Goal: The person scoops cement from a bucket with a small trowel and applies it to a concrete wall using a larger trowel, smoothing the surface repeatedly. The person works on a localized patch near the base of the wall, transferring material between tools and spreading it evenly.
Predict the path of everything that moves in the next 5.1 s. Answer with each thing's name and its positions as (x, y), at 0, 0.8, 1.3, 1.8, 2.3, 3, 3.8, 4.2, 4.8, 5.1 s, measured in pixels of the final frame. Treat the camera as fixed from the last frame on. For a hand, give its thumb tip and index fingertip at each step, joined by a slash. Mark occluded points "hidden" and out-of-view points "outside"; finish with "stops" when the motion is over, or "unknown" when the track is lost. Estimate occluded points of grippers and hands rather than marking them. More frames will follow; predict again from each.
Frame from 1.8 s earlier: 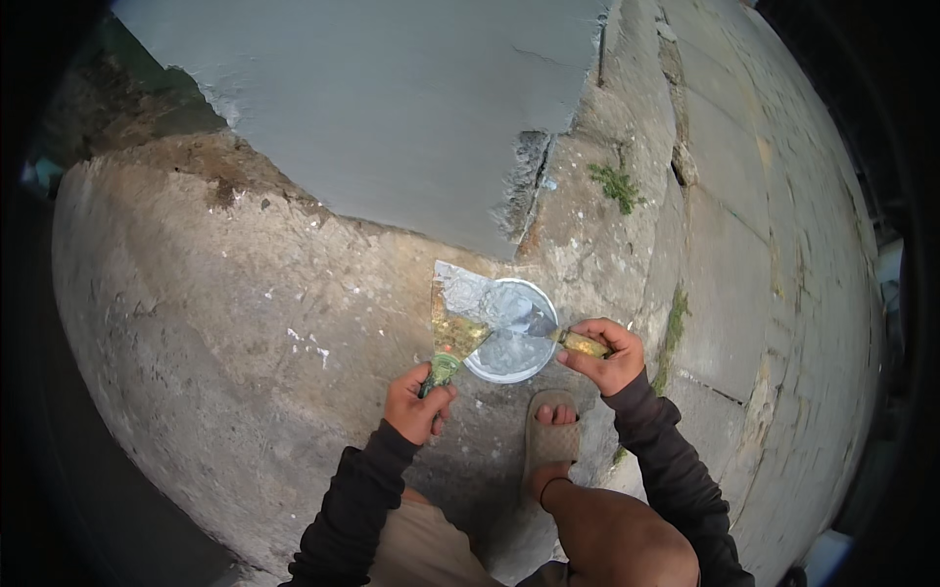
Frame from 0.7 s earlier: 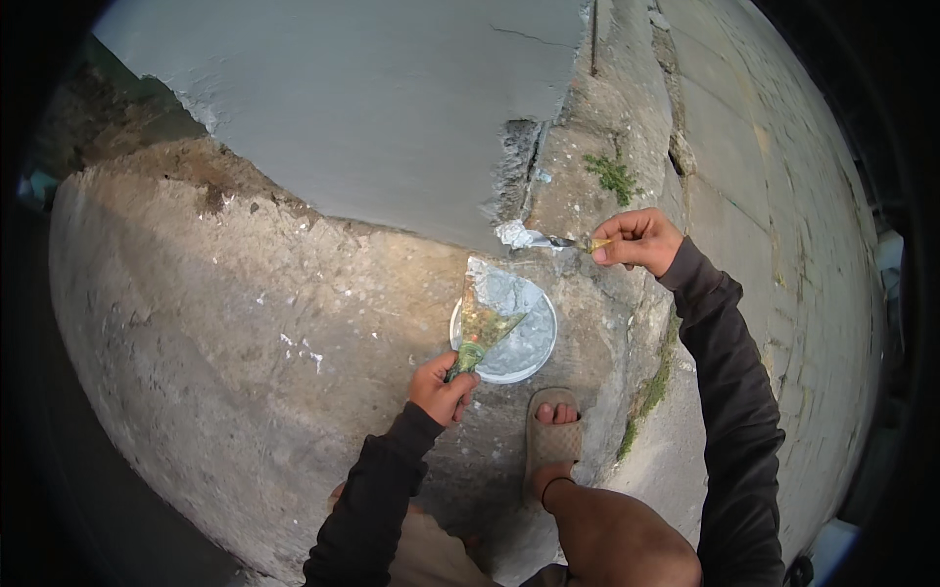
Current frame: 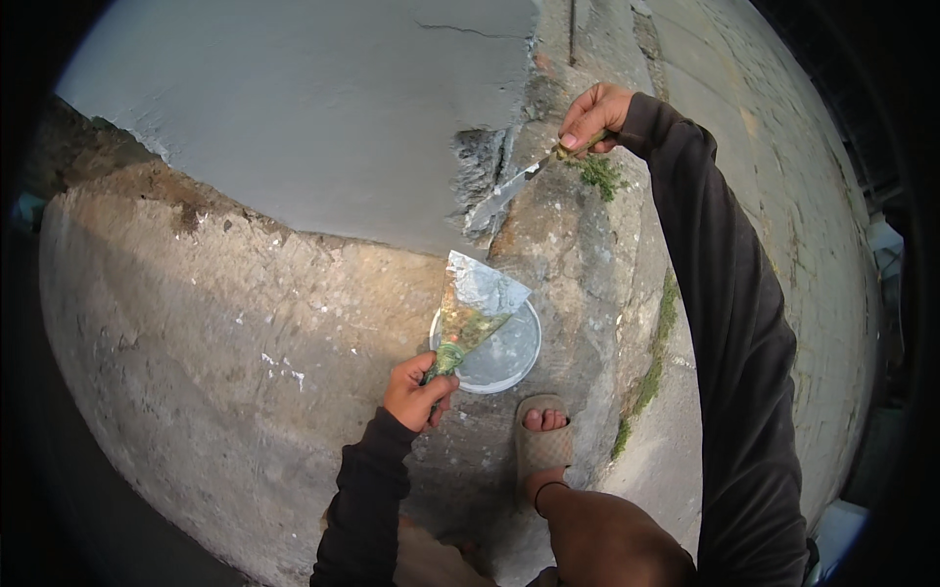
wide scraper with green handle: (467, 323) (406, 356) (403, 360) (399, 353) (399, 349) (406, 348) (363, 386) (343, 400) (357, 413) (441, 385)
narrow putty knife with yellow handle: (535, 169) (533, 221) (558, 179) (544, 213) (544, 202) (549, 189) (541, 317) (493, 287) (465, 295) (504, 337)
left hand: (451, 378)/(453, 381) (399, 414)/(402, 416) (394, 419)/(396, 423) (391, 410)/(395, 412) (392, 404)/(395, 409) (397, 402)/(400, 410) (369, 435)/(376, 438) (358, 448)/(364, 449) (372, 460)/(379, 461) (437, 430)/(438, 433)
right hand: (564, 143)/(558, 138) (564, 219)/(572, 219) (614, 181)/(620, 185) (584, 214)/(593, 214) (582, 200)/(589, 198) (582, 178)/(588, 173) (585, 333)/(559, 322) (478, 319)/(482, 297) (424, 323)/(450, 311) (486, 391)/(502, 363)

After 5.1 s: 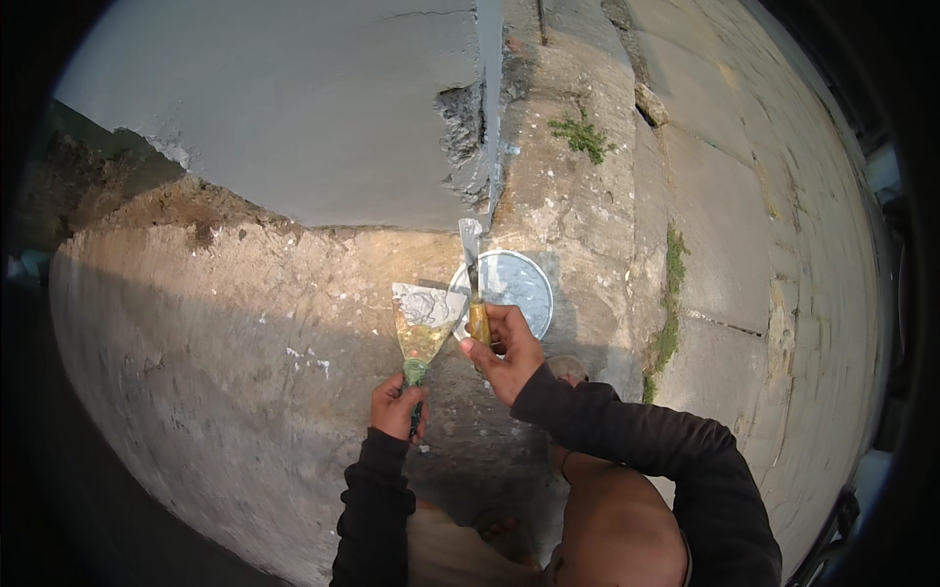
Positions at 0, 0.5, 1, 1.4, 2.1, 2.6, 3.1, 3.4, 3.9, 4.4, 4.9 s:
wide scraper with green handle: (421, 343) (484, 355) (487, 382) (449, 361) (417, 339) (412, 343) (453, 339) (458, 336) (445, 320) (447, 320) (457, 328)
narrow putty knife with yellow handle: (474, 288) (592, 333) (585, 326) (575, 282) (579, 328) (553, 320) (579, 304) (549, 309) (571, 321) (571, 337) (549, 319)
white bucket of cement: (504, 301) (504, 301) (504, 301) (504, 301) (504, 301) (490, 289) stops
left hand: (422, 389)/(423, 392) (458, 402)/(458, 408) (447, 424)/(455, 424) (420, 409)/(424, 412) (404, 395)/(411, 396) (399, 402)/(403, 404) (436, 388)/(439, 388) (438, 389)/(441, 392) (435, 374)/(439, 377) (442, 375)/(442, 376) (444, 379)/(441, 374)
right hand: (463, 343)/(476, 314) (633, 331)/(608, 336) (606, 307)/(591, 314) (597, 266)/(585, 279) (578, 329)/(561, 340) (554, 323)/(537, 329) (585, 323)/(580, 316) (570, 328)/(566, 305) (596, 327)/(582, 339) (589, 350)/(579, 349) (568, 330)/(561, 328)

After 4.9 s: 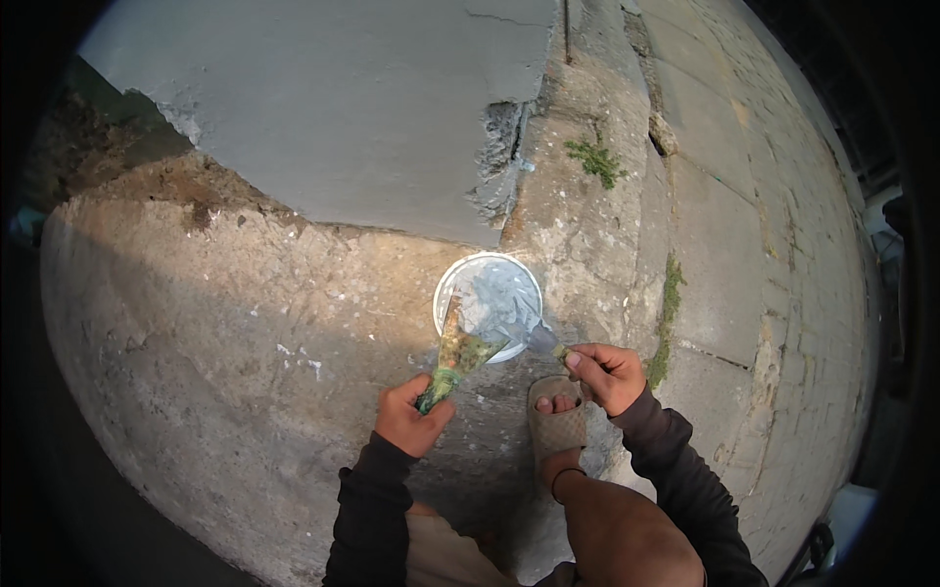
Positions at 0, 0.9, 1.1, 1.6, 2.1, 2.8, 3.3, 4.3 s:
wide scraper with green handle: (461, 349) (459, 341) (464, 329) (431, 333) (410, 341) (392, 346) (371, 376) (379, 366)
narrow putty knife with yellow handle: (555, 348) (556, 325) (555, 312) (547, 208) (537, 163) (564, 272) (484, 254) (554, 253)
left hand: (445, 400)/(442, 394) (444, 391)/(446, 394) (453, 382)/(454, 386) (423, 388)/(423, 391) (407, 395)/(407, 397) (395, 397)/(397, 402) (383, 423)/(387, 428) (390, 415)/(394, 418)
right hand: (573, 360)/(566, 357) (572, 334)/(569, 329) (571, 333)/(570, 315) (568, 210)/(572, 209) (553, 150)/(557, 141) (577, 293)/(572, 282) (463, 278)/(485, 263) (567, 288)/(558, 262)

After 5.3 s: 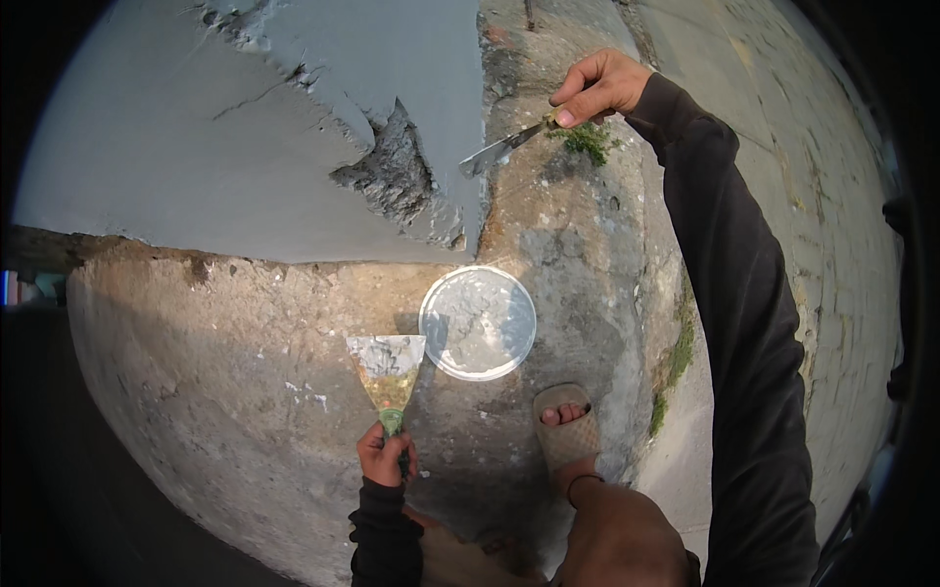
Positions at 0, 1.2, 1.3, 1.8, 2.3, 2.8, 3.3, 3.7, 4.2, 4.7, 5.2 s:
wide scraper with green handle: (388, 386) (391, 392) (391, 392) (394, 388) (395, 385) (401, 383) (419, 381) (411, 381) (377, 396) (397, 406) (442, 381)
narrow putty knife with yellow handle: (529, 132) (522, 141) (525, 132) (514, 137) (498, 154) (505, 148) (568, 280) (531, 305) (476, 348) (504, 397) (491, 396)
left hand: (402, 435)/(406, 438) (406, 441)/(410, 444) (406, 441)/(410, 444) (408, 436)/(411, 439) (409, 432)/(413, 434) (414, 430)/(417, 433) (430, 429)/(432, 433) (423, 433)/(425, 436) (393, 452)/(393, 454) (400, 462)/(400, 460) (449, 433)/(449, 441)
right hand: (554, 125)/(552, 112) (552, 127)/(553, 113) (558, 120)/(559, 107) (545, 120)/(549, 105) (515, 131)/(517, 113) (526, 126)/(528, 110) (596, 289)/(587, 288) (561, 324)/(539, 310) (486, 387)/(478, 355) (541, 415)/(528, 407) (531, 427)/(513, 395)

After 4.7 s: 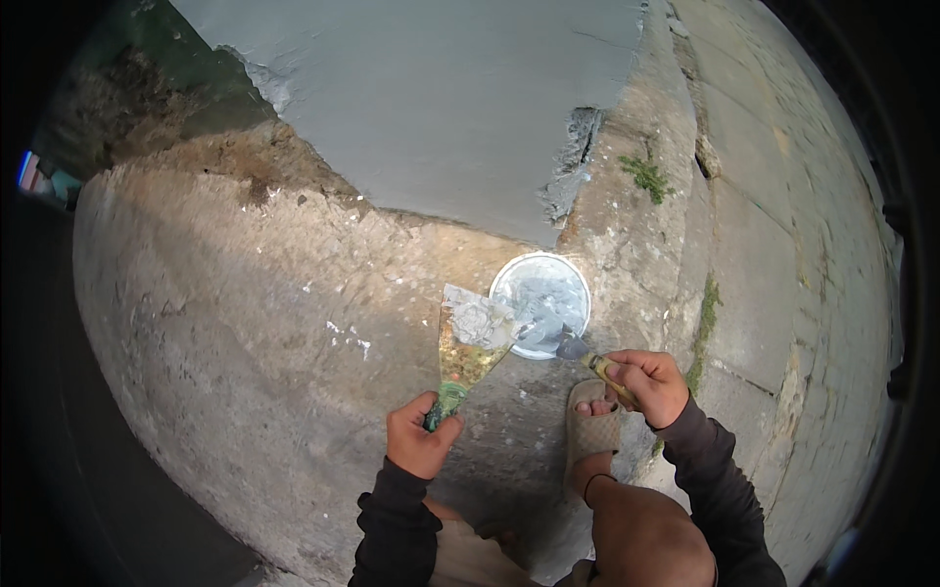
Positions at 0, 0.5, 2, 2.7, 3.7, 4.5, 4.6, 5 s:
wide scraper with green handle: (466, 357) (510, 343) (508, 333) (508, 344) (496, 333) (488, 332) (482, 330) (473, 327)
narrow putty knife with yellow handle: (582, 354) (578, 345) (572, 315) (586, 325) (566, 336) (591, 261) (591, 251) (592, 226)
left hand: (453, 415)/(452, 412) (506, 395)/(502, 404) (507, 380)/(502, 385) (514, 386)/(500, 383) (495, 383)/(490, 382) (492, 377)/(488, 380) (486, 376)/(483, 380) (477, 373)/(472, 380)
right hand: (614, 371)/(598, 368) (605, 381)/(599, 345) (597, 338)/(596, 320) (609, 320)/(603, 333) (586, 343)/(573, 338) (607, 286)/(607, 270) (609, 274)/(608, 260) (615, 230)/(610, 224)

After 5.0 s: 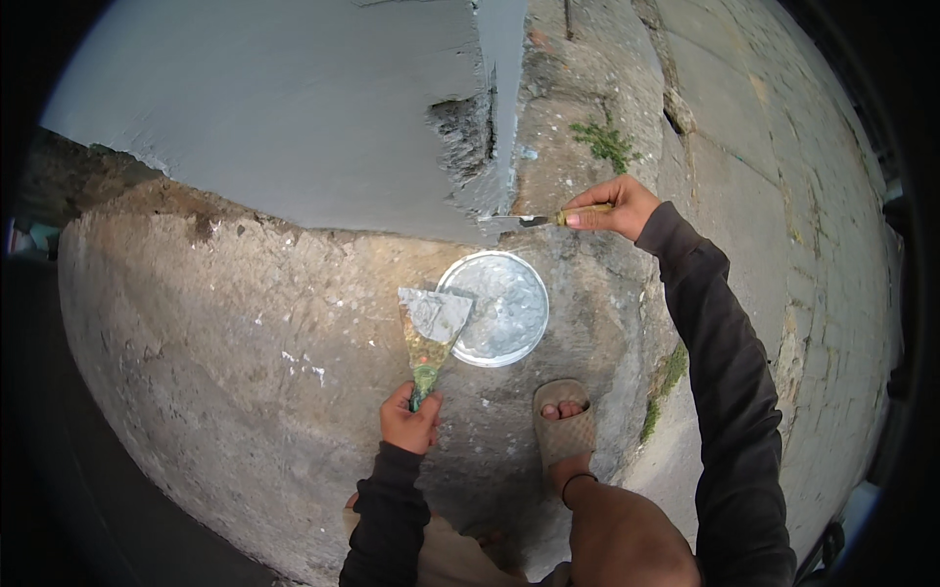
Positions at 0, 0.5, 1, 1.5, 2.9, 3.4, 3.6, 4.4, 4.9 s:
wide scraper with green handle: (429, 346) (422, 347) (425, 347) (422, 353) (426, 359) (425, 357) (429, 355) (385, 393) (381, 387)
narrow putty knife with yellow handle: (545, 220) (537, 187) (577, 179) (536, 301) (528, 207) (567, 167) (534, 181) (577, 259) (526, 273)
left hand: (439, 394)/(435, 401) (433, 393)/(431, 399) (435, 394)/(432, 403) (431, 400)/(429, 405) (435, 411)/(432, 416) (434, 409)/(431, 415) (437, 407)/(434, 414) (403, 433)/(401, 438) (402, 431)/(400, 433)
right hand: (572, 223)/(568, 213) (563, 172)/(562, 150) (608, 181)/(616, 168) (555, 315)/(545, 318) (543, 159)/(540, 191) (600, 98)/(580, 128) (539, 118)/(538, 169) (600, 303)/(584, 274) (522, 307)/(520, 289)

